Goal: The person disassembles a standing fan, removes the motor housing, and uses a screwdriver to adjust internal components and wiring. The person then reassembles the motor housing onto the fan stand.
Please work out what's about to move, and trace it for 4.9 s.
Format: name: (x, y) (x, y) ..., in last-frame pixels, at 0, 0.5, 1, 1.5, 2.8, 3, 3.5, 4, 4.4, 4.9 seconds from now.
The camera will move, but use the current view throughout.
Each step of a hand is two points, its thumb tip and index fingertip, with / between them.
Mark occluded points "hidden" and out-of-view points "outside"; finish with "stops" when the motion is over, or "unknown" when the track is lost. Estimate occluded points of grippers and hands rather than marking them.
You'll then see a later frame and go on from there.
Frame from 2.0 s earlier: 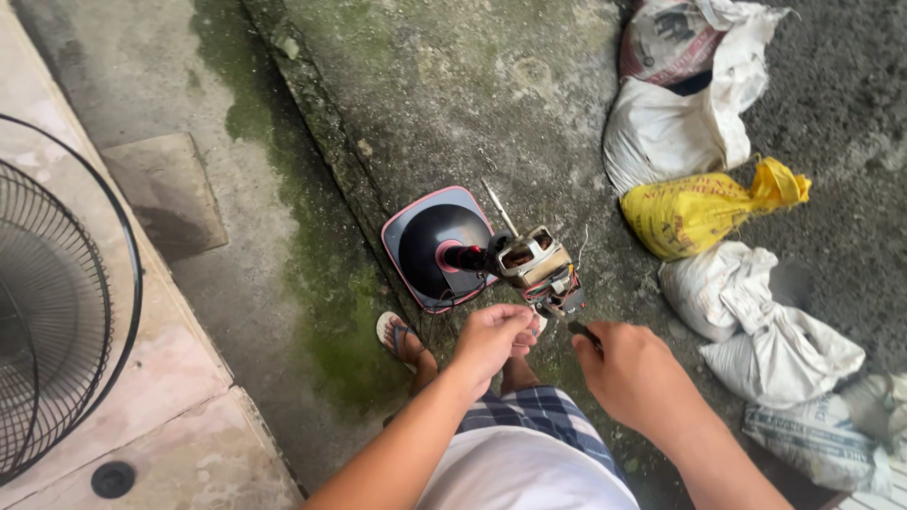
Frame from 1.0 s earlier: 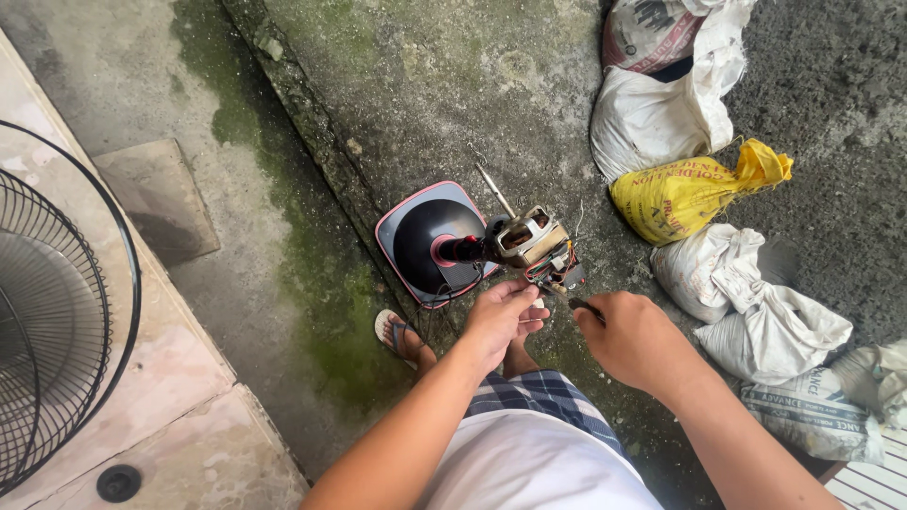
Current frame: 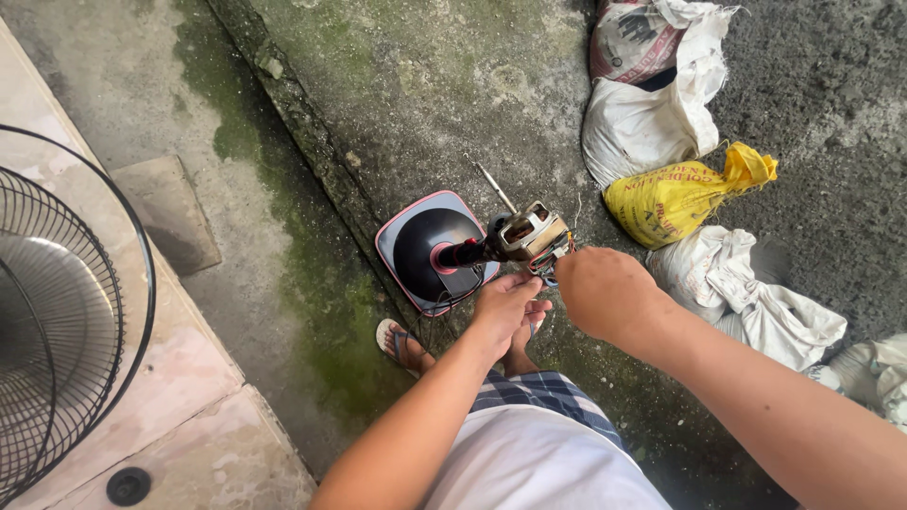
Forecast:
standing fan with exposed motor: (505, 244) (500, 252) (515, 262) (535, 272) (559, 316) (557, 310) (559, 304) (563, 307) (563, 310) (569, 306)
left hand: (536, 283)/(541, 281) (539, 296)/(533, 281) (542, 294)/(539, 288) (552, 295)/(545, 292) (577, 312)/(579, 287) (573, 309)/(571, 287) (576, 303)/(571, 289) (578, 308)/(569, 292) (584, 312)/(573, 294) (584, 310)/(578, 289)
right hand: (576, 293)/(578, 282) (581, 285)/(572, 271) (564, 279)/(567, 273) (561, 292)/(585, 278) (588, 298)/(594, 290) (578, 290)/(590, 281) (572, 285)/(596, 284) (575, 290)/(600, 282) (594, 304)/(590, 288) (609, 298)/(606, 288)

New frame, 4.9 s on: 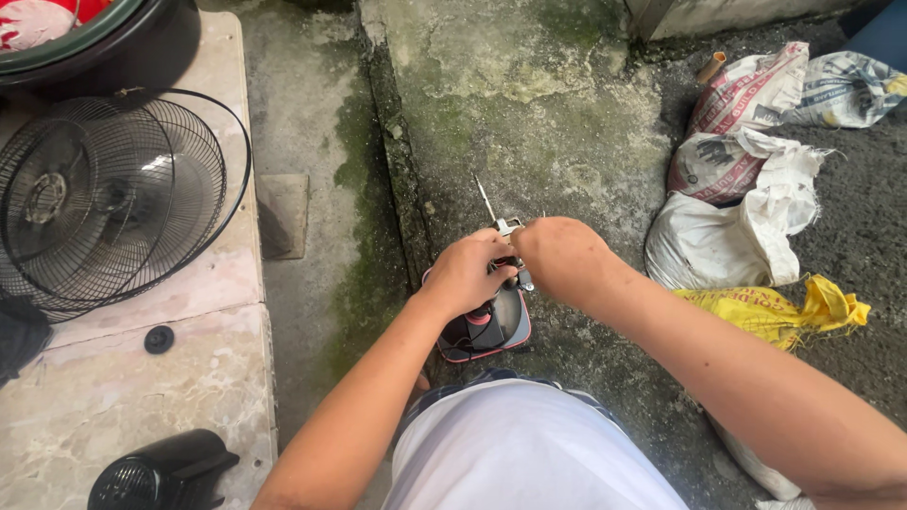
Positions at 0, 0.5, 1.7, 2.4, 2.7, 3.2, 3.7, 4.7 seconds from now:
right hand: (536, 267)/(534, 257) (533, 265)/(524, 250) (518, 263)/(523, 255) (509, 259)/(513, 255) (507, 264)/(515, 256) (502, 270)/(517, 263) (503, 272)/(519, 267) (508, 271)/(511, 255)

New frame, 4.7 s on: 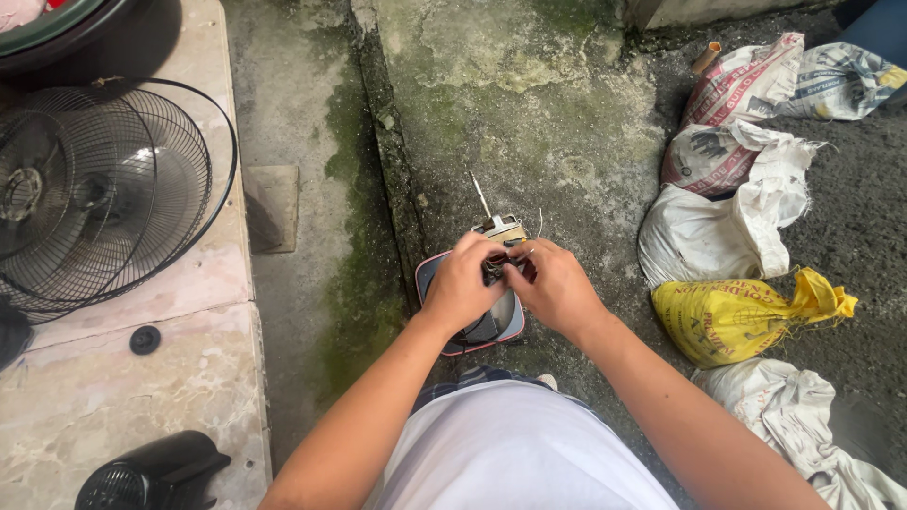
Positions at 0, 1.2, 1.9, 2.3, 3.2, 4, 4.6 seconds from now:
small black-handled screwdriver: (519, 259) (566, 271) (531, 287) (519, 285) (507, 280) (542, 273) (551, 273)
left hand: (504, 278)/(501, 254) (501, 279)/(500, 274) (500, 279)/(496, 273) (499, 279)/(499, 273) (494, 282)/(489, 278) stops
right hand: (508, 272)/(511, 256) (555, 279)/(558, 274) (515, 296)/(521, 277) (508, 291)/(507, 272) (507, 287)/(507, 272) (532, 283)/(534, 262) (540, 284)/(539, 267)

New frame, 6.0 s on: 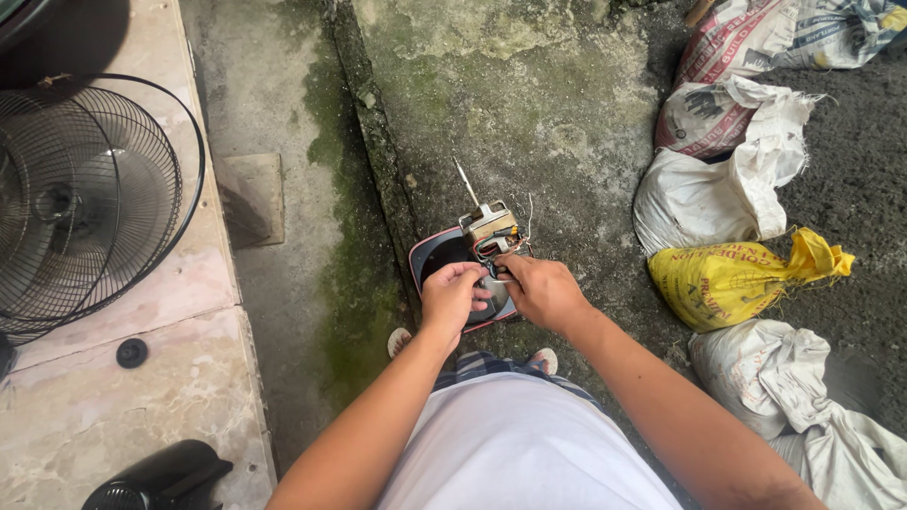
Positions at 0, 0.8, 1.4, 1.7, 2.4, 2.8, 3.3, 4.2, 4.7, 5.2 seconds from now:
small black-handled screwdriver: (507, 275) (517, 293) (564, 276) (556, 270) (541, 266) (544, 273) (538, 267) (529, 251) (547, 237) (523, 217)
left hand: (474, 270)/(482, 270) (479, 275)/(484, 275) (473, 283)/(479, 287) (497, 285)/(497, 287) (491, 275)/(492, 282) (488, 264)/(489, 282) (489, 260)/(485, 284) (484, 251)/(484, 281) (493, 272)/(490, 280) (487, 272)/(485, 288)
right hand: (504, 279)/(500, 263) (514, 298)/(513, 276) (543, 279)/(542, 268) (536, 273)/(532, 261) (518, 264)/(523, 286) (516, 262)/(520, 282) (516, 261)/(519, 286) (508, 246)/(525, 274) (523, 234)/(529, 256) (492, 224)/(497, 241)

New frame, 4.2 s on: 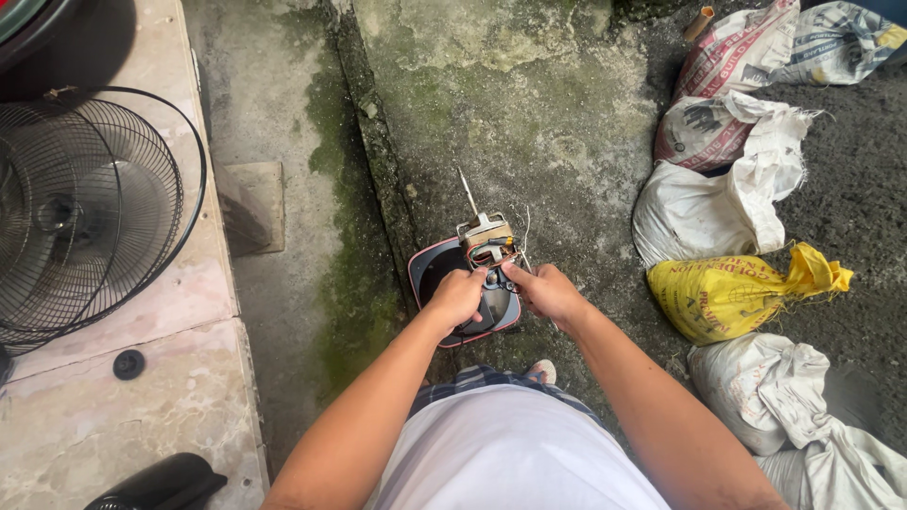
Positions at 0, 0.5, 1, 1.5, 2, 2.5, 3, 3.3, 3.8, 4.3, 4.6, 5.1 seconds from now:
small black-handled screwdriver: (529, 268) (547, 254) (523, 233) (519, 226) (514, 210) (517, 215) (572, 251) (574, 279) (543, 276) (545, 264) (561, 245) (563, 237)
standing fan with exposed motor: (488, 254) (491, 263) (491, 262) (492, 256) (492, 244) (487, 250) (481, 255) (482, 258) (494, 259) (499, 262) (505, 267) (508, 268)
left hand: (484, 266)/(483, 296) (493, 288)/(490, 295) (487, 287)/(484, 303) (484, 277)/(489, 298) (482, 256)/(482, 272) (481, 266)/(485, 285) (477, 270)/(485, 287) (475, 272)/(484, 287) (492, 286)/(498, 300) (500, 288)/(498, 295) (511, 291)/(506, 281) (513, 280)/(511, 272)
right hand: (508, 262)/(524, 291) (524, 251)/(529, 272) (493, 240)/(497, 256) (491, 231)/(503, 252) (488, 208)/(496, 234) (490, 217)/(516, 247) (550, 250)/(552, 274) (553, 284)/(546, 287) (525, 281)/(525, 294) (523, 271)/(532, 284) (534, 258)/(535, 255) (537, 247)/(534, 240)

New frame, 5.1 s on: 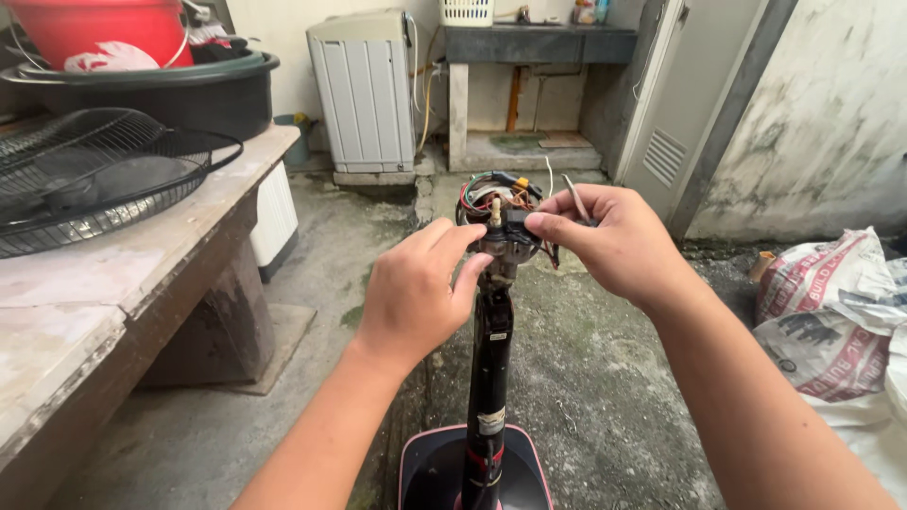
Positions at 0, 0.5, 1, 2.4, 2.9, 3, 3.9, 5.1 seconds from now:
small black-handled screwdriver: (582, 210) (583, 198) (580, 201) (584, 209) (630, 267) (628, 292) (337, 465) hidden
standing fan with exposed motor: (495, 305) (495, 298) (492, 297) (492, 294) (476, 324) stops
left hand: (484, 259)/(479, 231) (484, 250)/(479, 219) (478, 248)/(474, 219) (477, 248)/(473, 218) (456, 265)/(452, 218) (446, 282)/(447, 246) (12, 490)/(155, 419) unknown
right hand: (536, 223)/(536, 229) (533, 208)/(533, 218) (532, 210)/(530, 219) (545, 212)/(527, 200) (617, 235)/(581, 229) (637, 263)/(591, 260) (325, 427)/(276, 461) unknown

